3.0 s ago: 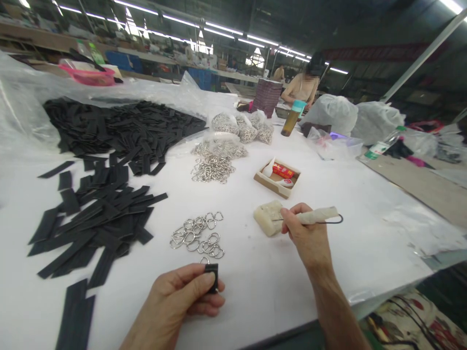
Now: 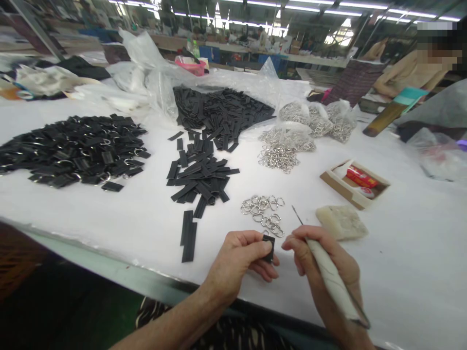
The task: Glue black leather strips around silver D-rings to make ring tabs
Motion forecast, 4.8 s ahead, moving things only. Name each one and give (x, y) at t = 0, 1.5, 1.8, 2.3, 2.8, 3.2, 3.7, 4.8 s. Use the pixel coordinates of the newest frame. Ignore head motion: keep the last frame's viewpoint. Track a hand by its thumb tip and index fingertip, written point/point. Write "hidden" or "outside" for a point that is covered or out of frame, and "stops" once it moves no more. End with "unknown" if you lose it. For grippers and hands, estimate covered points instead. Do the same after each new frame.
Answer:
awl with white wrapped handle: (328, 272) (282, 261) (267, 265) (264, 261) (271, 261) (262, 275) (255, 283) (269, 256)
folded black leather tab with D-ring: (269, 248) (125, 191) stops
black leather strip: (190, 242) (188, 241) (196, 241) (202, 257) (238, 250) (243, 257) (237, 242) (245, 238)
silver D-ring: hidden (262, 236) (265, 235) (260, 238) (254, 241) (248, 252) (237, 237) hidden
left hand: (276, 243)/(278, 257) (193, 238)/(191, 232) (192, 244)/(197, 234) (192, 256)/(195, 261) (237, 255)/(246, 259) (242, 261)/(251, 266) (245, 244)/(246, 229) (248, 242)/(256, 248)
right hand: (292, 242)/(293, 240) (280, 245)/(272, 237) (273, 245)/(259, 241) (270, 236)/(261, 240) (268, 246)/(256, 242) (265, 250)/(253, 258) (256, 261)/(243, 275) (252, 245)/(260, 243)

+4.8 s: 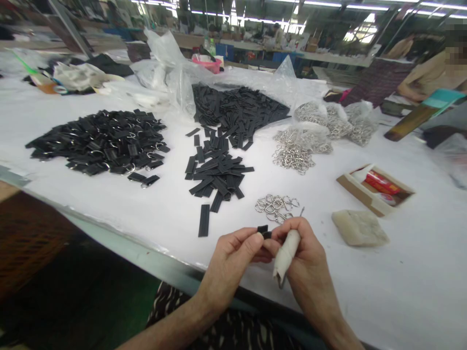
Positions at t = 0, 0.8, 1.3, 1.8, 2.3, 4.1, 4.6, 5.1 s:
awl with white wrapped handle: (287, 252) (284, 251) (283, 248) (285, 247) (285, 250) (429, 270) outside (425, 239)
black leather strip: (263, 233) (260, 236) (260, 234) (260, 234) (258, 235) (266, 231) (287, 228) (291, 234)
left hand: (268, 237)/(275, 243) (266, 237)/(275, 236) (262, 235)/(274, 237) (266, 238)/(276, 237) (264, 235)/(268, 241) (272, 227)/(275, 236) (294, 228)/(290, 233) (299, 235)/(296, 240)
right hand: (270, 240)/(278, 239) (269, 235)/(275, 237) (267, 233)/(271, 231) (266, 233)/(272, 235) (265, 234)/(275, 238) (383, 235)/(369, 231) (414, 225)/(412, 248) (385, 219)/(387, 236)

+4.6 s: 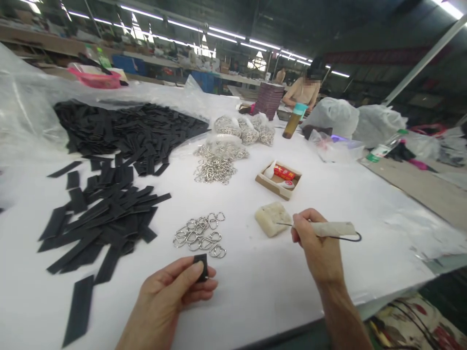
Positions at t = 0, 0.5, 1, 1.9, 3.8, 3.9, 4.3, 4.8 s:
awl with white wrapped handle: (326, 229) (304, 220) (327, 239) (254, 252) hidden hidden (226, 283) (221, 293)
black leather strip: (201, 267) (206, 273) (201, 281) (197, 285) (6, 325) outside hidden hidden
silver D-ring: (217, 253) (217, 253) (217, 253) (217, 253) (217, 253) (217, 253) (217, 253) (214, 266)
left hand: (206, 264)/(208, 269) (213, 270)/(214, 276) (205, 273)/(212, 283) (201, 282)/(210, 285) (9, 323)/(29, 321) outside (20, 317)/(28, 308) (75, 325)/(92, 301)
right hand: (293, 214)/(298, 233) (281, 213)/(286, 227) (293, 222)/(297, 235) (225, 247)/(231, 267) unknown

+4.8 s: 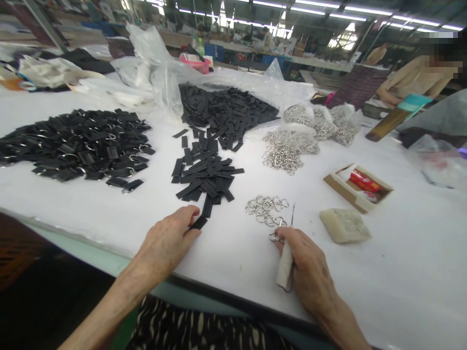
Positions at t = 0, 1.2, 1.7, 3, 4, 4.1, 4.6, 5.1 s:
awl with white wrapped handle: (286, 259) (286, 254) (296, 251) (281, 263) (273, 259) (273, 258) (277, 250) (272, 249)
black leather strip: (196, 227) (253, 256) (256, 251) (253, 237) (252, 237) (253, 237) (253, 235) (251, 234)
silver D-ring: (275, 236) (264, 242) (258, 242) hidden hidden hidden hidden hidden
left hand: (195, 228)/(199, 220) (259, 254)/(270, 258) (259, 250)/(261, 230) (258, 238)/(264, 241) (258, 241)/(265, 242) (256, 241)/(264, 243) (260, 242)/(268, 241) (260, 236)/(261, 242)
right hand: (284, 245)/(274, 237) (274, 238)/(275, 241) (281, 235)/(283, 238) (265, 243)/(269, 242) (261, 238)/(264, 240) (261, 239)/(265, 241) (260, 234)/(264, 234) (257, 233)/(262, 234)

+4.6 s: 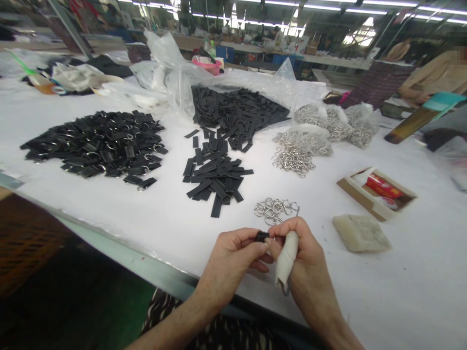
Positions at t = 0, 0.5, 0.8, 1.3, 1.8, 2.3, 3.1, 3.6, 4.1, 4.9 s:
awl with white wrapped handle: (287, 255) (283, 253) (281, 251) (280, 251) (307, 252) outside (431, 244) outside (383, 252) (354, 239)
black leather strip: (263, 237) (260, 236) (260, 236) (259, 237) (258, 238) (275, 240) (293, 244) (288, 244) stops
left hand: (271, 245)/(279, 244) (270, 239)/(271, 245) (269, 237)/(270, 246) (268, 238)/(270, 245) (266, 235)/(268, 244) (282, 238)/(283, 248) (302, 244)/(299, 252) (293, 241)/(298, 252) (292, 244)/(298, 249) (291, 244)/(298, 254)
right hand: (270, 237)/(275, 237) (267, 236)/(272, 236) (266, 235)/(271, 237) (267, 233)/(270, 236) (282, 234)/(290, 241) (404, 244)/(393, 252) (392, 227)/(394, 243) (421, 235)/(422, 251) (344, 229)/(343, 249) (322, 224)/(324, 245)

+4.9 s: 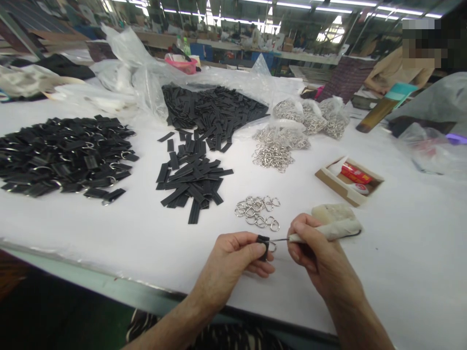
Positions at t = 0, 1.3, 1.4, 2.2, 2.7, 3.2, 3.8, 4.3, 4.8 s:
awl with white wrapped handle: (325, 232) (327, 267) (322, 263) (282, 271) (268, 281) (307, 273) (306, 258) (267, 263) (284, 263)
black leather strip: (263, 247) (231, 251) (221, 251) hidden hidden hidden hidden hidden hidden
black leather strip: (195, 211) (195, 211) (195, 211) (195, 211) (190, 213) (231, 247) (251, 257) (248, 302) (252, 274)
silver D-ring: (271, 247) (271, 247) (271, 247) (269, 247) (268, 248) (266, 248) (269, 241) (265, 229) (262, 235)
left hand: (267, 244)/(275, 254) (237, 246)/(242, 260) (225, 245)/(231, 258) (134, 200)/(134, 198) (193, 217)/(197, 217) (229, 252)/(234, 260) (251, 258)/(255, 265) (267, 272)/(278, 281) (261, 273)/(265, 275)
right hand: (295, 221)/(299, 242) (287, 249)/(297, 240) (285, 249)/(293, 240) (275, 253)/(268, 244) (279, 269)/(259, 255) (276, 246)/(278, 246) (276, 235)/(282, 231) (267, 244)/(260, 235) (271, 238)/(268, 234)

